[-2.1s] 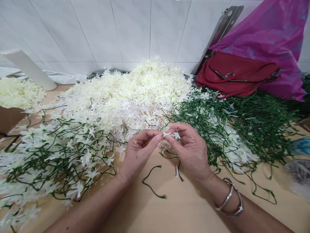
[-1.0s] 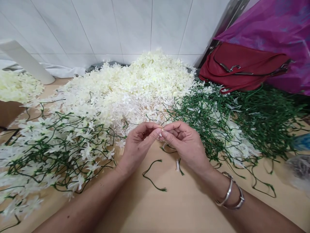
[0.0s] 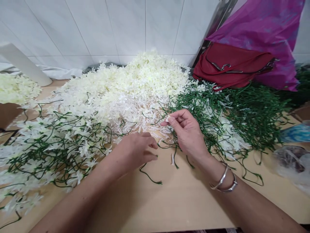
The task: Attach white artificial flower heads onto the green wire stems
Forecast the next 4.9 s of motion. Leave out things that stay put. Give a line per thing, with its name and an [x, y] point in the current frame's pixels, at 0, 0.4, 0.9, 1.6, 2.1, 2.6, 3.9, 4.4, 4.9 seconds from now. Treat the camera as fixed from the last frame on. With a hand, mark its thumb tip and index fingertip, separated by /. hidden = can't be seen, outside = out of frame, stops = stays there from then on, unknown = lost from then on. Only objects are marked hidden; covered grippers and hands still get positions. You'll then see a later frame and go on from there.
green wire stem: [143, 172] [146, 168] [142, 152] [142, 156] [143, 158] [145, 154] [144, 156] [146, 156] [144, 160]
white artificial flower head: [168, 120] [163, 123] [154, 135] [153, 139] [152, 141] [153, 134] [150, 137] stops
left hand: [154, 154]/[155, 149] [151, 147]/[151, 151] [148, 138]/[148, 138] [150, 139]/[149, 143] [148, 141]/[150, 145] [148, 140]/[149, 139] [147, 138]/[147, 141] [148, 138]/[149, 138] [147, 138]/[148, 142]
right hand: [168, 116]/[172, 118] [162, 122]/[163, 121] [155, 135]/[155, 136] [153, 138]/[153, 140] [150, 141]/[152, 142] [150, 140]/[150, 129] [151, 137]/[150, 138] [152, 136]/[148, 136] [152, 136]/[151, 139]

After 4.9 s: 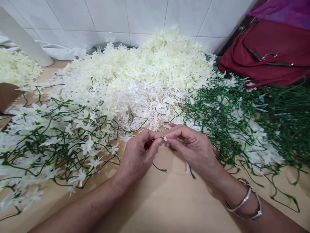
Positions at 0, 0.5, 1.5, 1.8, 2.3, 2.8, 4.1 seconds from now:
green wire stem: [155, 164] [152, 165] [151, 172] stops
white artificial flower head: [165, 138] [165, 141] [175, 159] stops
left hand: [160, 140]/[159, 144] [159, 141]/[160, 145] [159, 143]/[161, 140] [158, 140]/[160, 138] [146, 117]/[146, 116] [147, 109]/[148, 105] [174, 131]/[173, 131]
right hand: [166, 138]/[166, 142] [163, 139]/[165, 145] [173, 130]/[172, 130] [172, 131]/[172, 135] [176, 128]/[172, 130] [181, 124]/[175, 119] [178, 131]/[176, 133]

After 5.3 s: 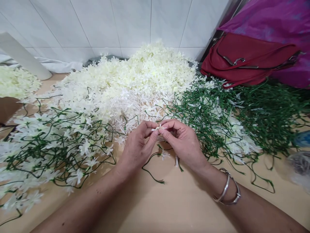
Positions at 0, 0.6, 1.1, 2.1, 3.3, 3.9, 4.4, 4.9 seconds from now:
left hand: [158, 131]/[157, 129] [161, 127]/[157, 130] [158, 126]/[156, 130] [160, 126]/[156, 129] [160, 129]/[158, 130] [164, 133]/[160, 132] stops

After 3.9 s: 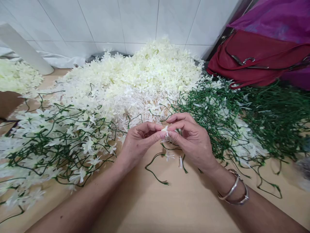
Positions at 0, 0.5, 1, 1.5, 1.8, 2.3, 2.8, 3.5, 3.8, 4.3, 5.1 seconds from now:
green wire stem: [147, 168] [147, 168] [147, 168] [147, 168] [147, 168] [147, 168] [147, 168] [147, 168] [147, 168] [151, 172] [157, 179]
white artificial flower head: [166, 130] [165, 134] [167, 131] [165, 132] [164, 131] [167, 131] [163, 128] [165, 130] [166, 129] [165, 132] [177, 120]
left hand: [170, 133]/[166, 132] [170, 134]/[164, 132] [170, 135]/[167, 131] [168, 133]/[164, 131] [171, 135]/[163, 131] [168, 132]/[166, 132] [162, 126]/[161, 128] [168, 130]/[165, 132] [169, 132]/[164, 133] [172, 136]/[164, 131] [167, 193]/[168, 188]
right hand: [167, 131]/[167, 133] [168, 131]/[164, 133] [164, 132]/[167, 132] [165, 132]/[169, 128] [164, 132]/[162, 124] [166, 131]/[168, 131] [167, 129]/[167, 128] [164, 131]/[166, 134] [167, 131]/[167, 133] [167, 131]/[167, 134] [177, 118]/[179, 117]

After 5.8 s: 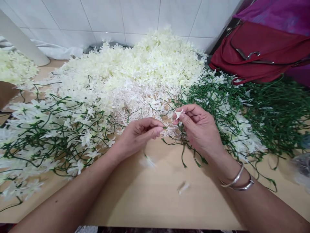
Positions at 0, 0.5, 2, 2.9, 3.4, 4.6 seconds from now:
green wire stem: [145, 149] [149, 143] [150, 144] hidden hidden hidden
white artificial flower head: [148, 162] [165, 151] [164, 149] hidden hidden hidden
white artificial flower head: [179, 115] [167, 127] [165, 126] hidden hidden hidden
small white plastic stamen piece: [184, 188] [199, 219] [199, 219] [199, 219] hidden hidden
left hand: [166, 129]/[165, 132] [165, 125]/[163, 129] [164, 125]/[160, 131] [143, 106]/[144, 106] unknown
right hand: [177, 113]/[177, 113] [166, 125]/[167, 125] [163, 125]/[165, 126] [185, 126]/[183, 125] [196, 213]/[194, 218] [158, 103]/[158, 104]

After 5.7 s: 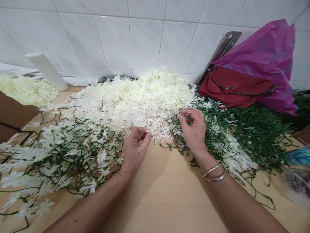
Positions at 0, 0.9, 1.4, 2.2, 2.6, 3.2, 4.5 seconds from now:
white artificial flower head: [180, 114] [158, 129] [151, 131] [153, 133] [153, 133] [157, 129] [174, 120]
left hand: [149, 133]/[148, 132] [152, 132]/[148, 134] [148, 128]/[146, 131] [154, 133]/[153, 132] [155, 134]/[153, 134] [155, 135]/[155, 133] [156, 136]/[157, 134]
right hand: [179, 116]/[179, 114] [159, 129]/[160, 127] [154, 132]/[156, 130] [153, 133]/[160, 130] [154, 132]/[161, 128] [157, 128]/[158, 129] [176, 116]/[177, 119]

